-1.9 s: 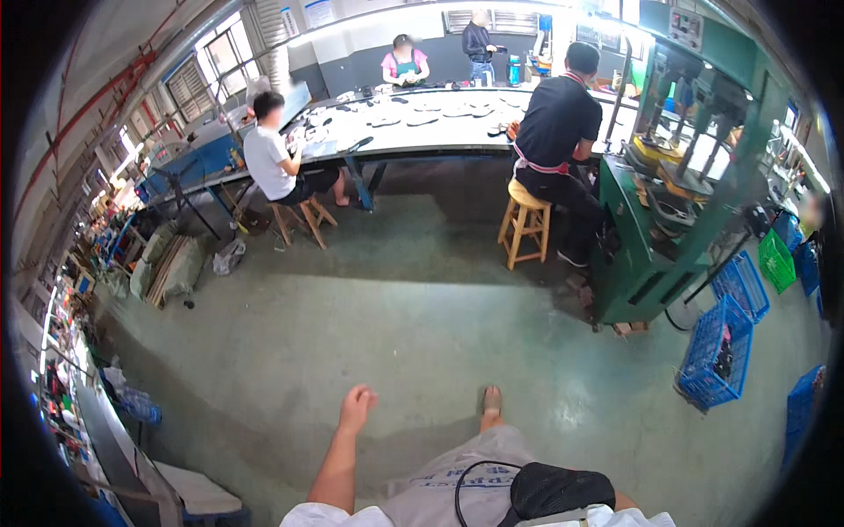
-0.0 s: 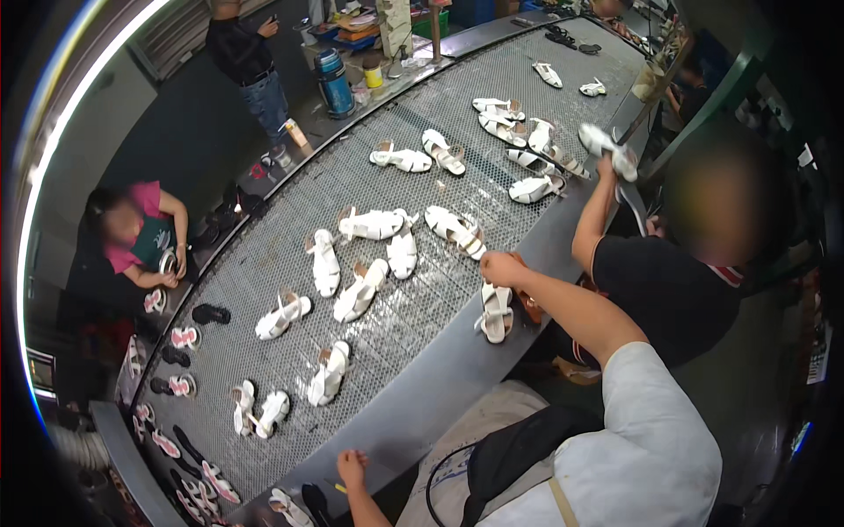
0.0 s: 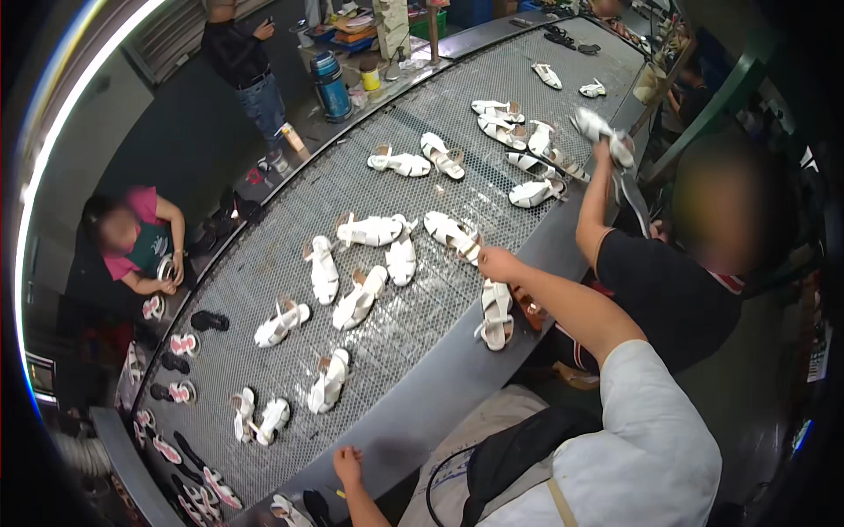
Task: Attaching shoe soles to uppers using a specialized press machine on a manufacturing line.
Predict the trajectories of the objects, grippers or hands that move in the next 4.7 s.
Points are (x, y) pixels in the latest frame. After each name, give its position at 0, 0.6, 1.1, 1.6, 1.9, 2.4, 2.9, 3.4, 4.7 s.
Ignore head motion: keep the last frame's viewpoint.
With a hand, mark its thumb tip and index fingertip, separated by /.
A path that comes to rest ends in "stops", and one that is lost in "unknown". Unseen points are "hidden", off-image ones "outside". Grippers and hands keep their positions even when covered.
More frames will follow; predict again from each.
white strappy sandal: (531, 165) (531, 165) (531, 165) (531, 165) (531, 165) (479, 244) (470, 289) (459, 293) (376, 477)
white strappy sandal: (541, 137) (541, 137) (541, 137) (540, 140) (526, 143) (465, 192) (416, 327) stops
white strappy sandal: (497, 111) (497, 111) (486, 119) (429, 191) stops
white strappy sandal: (501, 132) (501, 132) (495, 144) (416, 220) stops
left hand: (355, 448)/(359, 448) (420, 417)/(380, 416) (427, 430)/(387, 424) unknown
right hand: (485, 266)/(485, 267) (516, 136)/(527, 120) (501, 150)/(510, 143) (544, 134)/(555, 123) (526, 176)/(534, 158) (481, 227)/(473, 205) (485, 272)/(476, 250) (484, 272)/(475, 265) (386, 420)/(376, 391)

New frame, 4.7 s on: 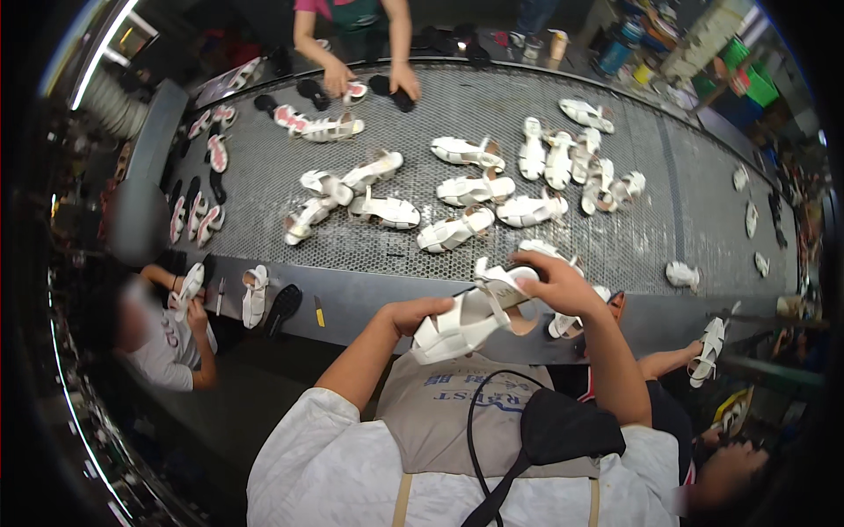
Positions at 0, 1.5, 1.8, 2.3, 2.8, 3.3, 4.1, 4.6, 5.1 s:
white strappy sandal: (472, 316) (478, 277) (477, 281) (475, 281) (471, 288) (460, 283) (456, 294) (455, 291) (447, 291)
left hand: (445, 295)/(469, 316) (452, 244)/(480, 237) (455, 234)/(484, 246) (457, 244)/(477, 246) (451, 246)/(477, 262) (439, 258)/(469, 274) (437, 272)/(469, 284) (436, 270)/(468, 280) (443, 290)/(463, 292)
right hand: (516, 277)/(517, 249) (462, 319)/(464, 310) (466, 324)/(468, 318) (460, 322)/(461, 315) (461, 321)/(458, 322) (443, 323)/(442, 327) (439, 338)/(437, 335) stops

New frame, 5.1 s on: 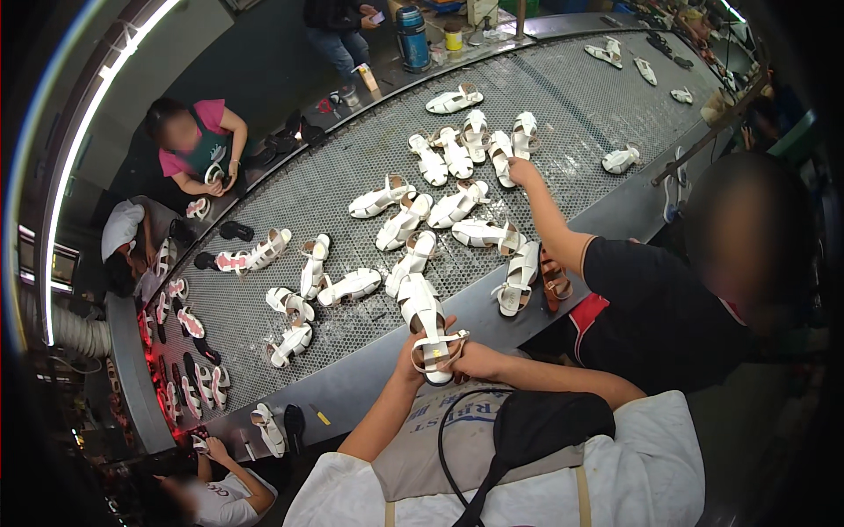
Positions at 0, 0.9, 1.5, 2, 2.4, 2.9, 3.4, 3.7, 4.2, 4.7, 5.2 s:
white strappy sandal: (426, 327) (422, 323) (427, 328) (449, 337) (450, 353) (410, 337) (350, 302) (176, 228) (366, 368) (152, 180) (218, 208)
left hand: (423, 328)/(444, 319) (411, 329)/(430, 312) (424, 330)/(439, 323) (432, 347)/(429, 337) (438, 348)/(436, 331) (398, 363)/(404, 368) (388, 365)/(390, 371) (393, 385)/(394, 390) (389, 398)/(392, 402) (360, 397)/(360, 403) (362, 400)/(360, 402)
right hand: (441, 365)/(439, 362) (432, 359)/(431, 356) (439, 360)/(434, 357) (469, 343)/(475, 333) (447, 341)/(447, 332) (420, 326)/(420, 314) (366, 280)/(364, 259) (215, 242)/(213, 235) (365, 359)/(364, 351) (174, 177)/(174, 174) (216, 204)/(222, 204)

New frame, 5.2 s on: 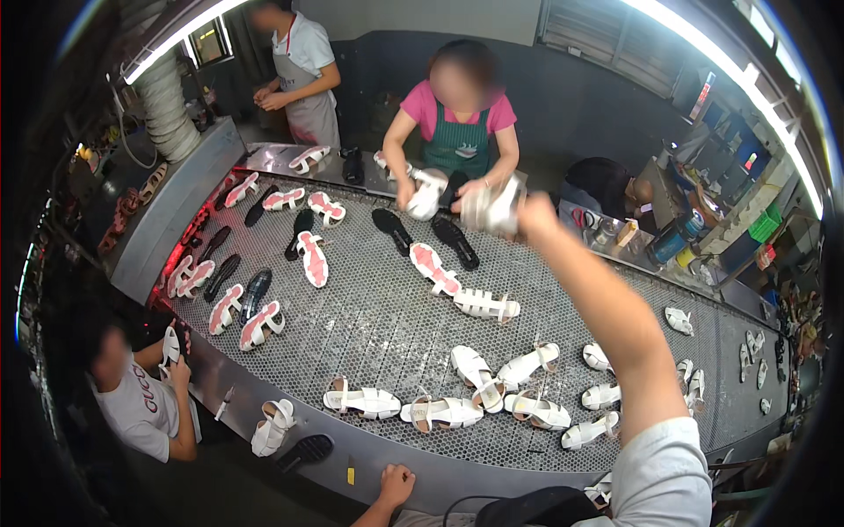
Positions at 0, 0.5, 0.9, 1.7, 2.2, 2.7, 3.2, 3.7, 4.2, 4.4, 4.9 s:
white strappy sandal: (492, 207) (500, 487) (504, 489) (494, 488) (490, 488) (484, 495) (483, 475) (493, 486) (499, 489) (487, 489) (505, 513)
left hand: (409, 476)/(403, 476) (402, 475)/(393, 476) (401, 488)/(393, 487) (391, 477)/(384, 477) (384, 471)/(379, 471) (377, 473)/(374, 472) (362, 451)/(357, 450) (376, 438)/(371, 440) (402, 454)/(397, 459) (394, 455)/(389, 461) (401, 491)/(395, 493)
right hand: (499, 204)/(497, 208) (516, 484)/(523, 477) (518, 487)/(525, 481) (507, 482)/(514, 478) (504, 485)/(510, 480) (497, 494)/(504, 489) (493, 482)/(499, 475) (506, 496)/(511, 484) (510, 497)/(515, 486) (500, 499)/(504, 489) (515, 518)/(522, 509)

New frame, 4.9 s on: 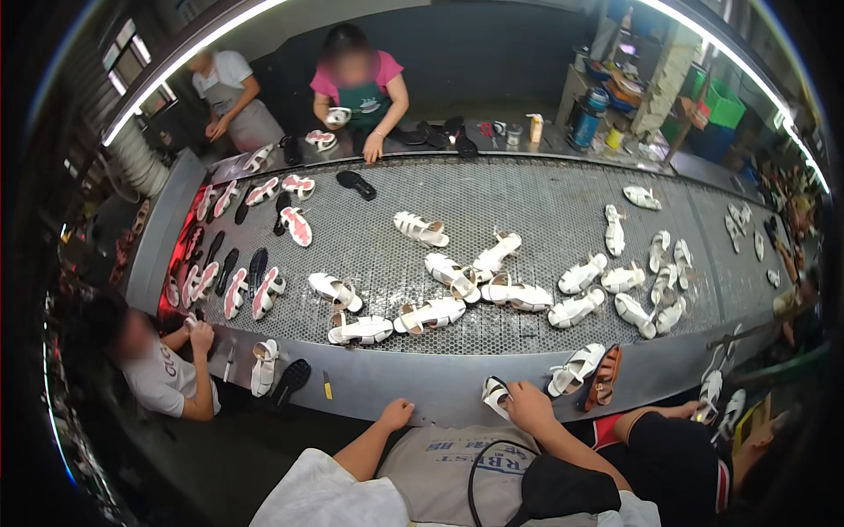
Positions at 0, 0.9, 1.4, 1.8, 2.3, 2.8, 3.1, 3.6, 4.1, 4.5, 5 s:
white strappy sandal: (497, 397) (488, 392) (487, 392) (491, 395) (495, 394) (490, 390) (490, 389) (489, 375) (497, 347) (488, 359) (488, 359)
left hand: (413, 403)/(411, 408) (404, 419)/(402, 420) (404, 415)/(398, 419) (406, 414)/(399, 420) (408, 413)/(403, 416) (404, 410)/(399, 414) (404, 410)/(400, 415) (392, 401)/(382, 407) (394, 376)/(381, 385) (401, 369)/(390, 378) (413, 374)/(412, 372)
right hand: (508, 401)/(513, 391) (497, 400)/(502, 385) (492, 397)/(498, 382) (497, 401)/(501, 386) (501, 401)/(506, 387) (499, 396)/(502, 382) (498, 396)/(503, 383) (486, 379)/(489, 367) (511, 366)/(520, 362) (525, 459)/(528, 460) (622, 495)/(625, 496)

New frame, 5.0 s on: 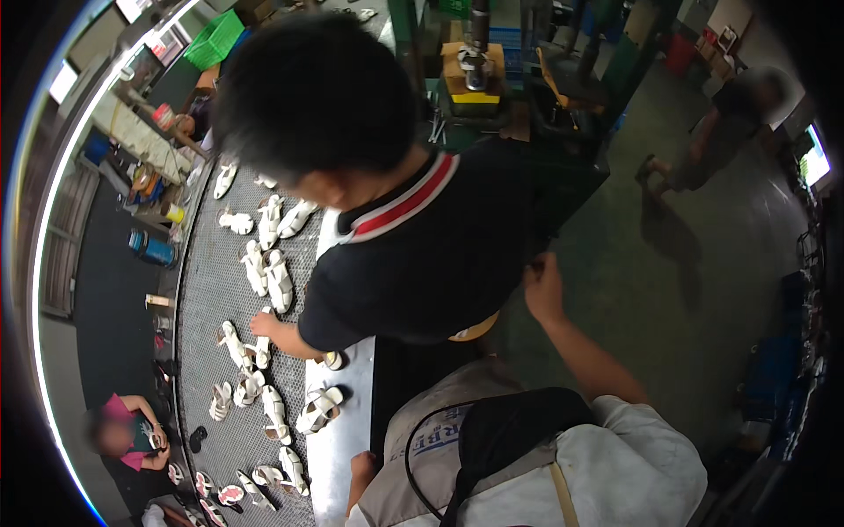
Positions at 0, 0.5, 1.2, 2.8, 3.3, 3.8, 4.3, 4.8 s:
left hand: (375, 456)/(375, 455) (419, 430)/(424, 435) (440, 483)/(446, 482) (363, 468)/(373, 466) (378, 489)/(391, 486) (441, 474)/(449, 474) (449, 469)/(460, 471) (445, 475)/(460, 477)
right hand: (534, 265)/(538, 258) (525, 332)/(527, 325) (492, 375)/(492, 367) (151, 263)/(136, 250) (156, 264)/(144, 253) (146, 220)/(138, 214) (135, 249)/(124, 237) (154, 295)/(149, 285)

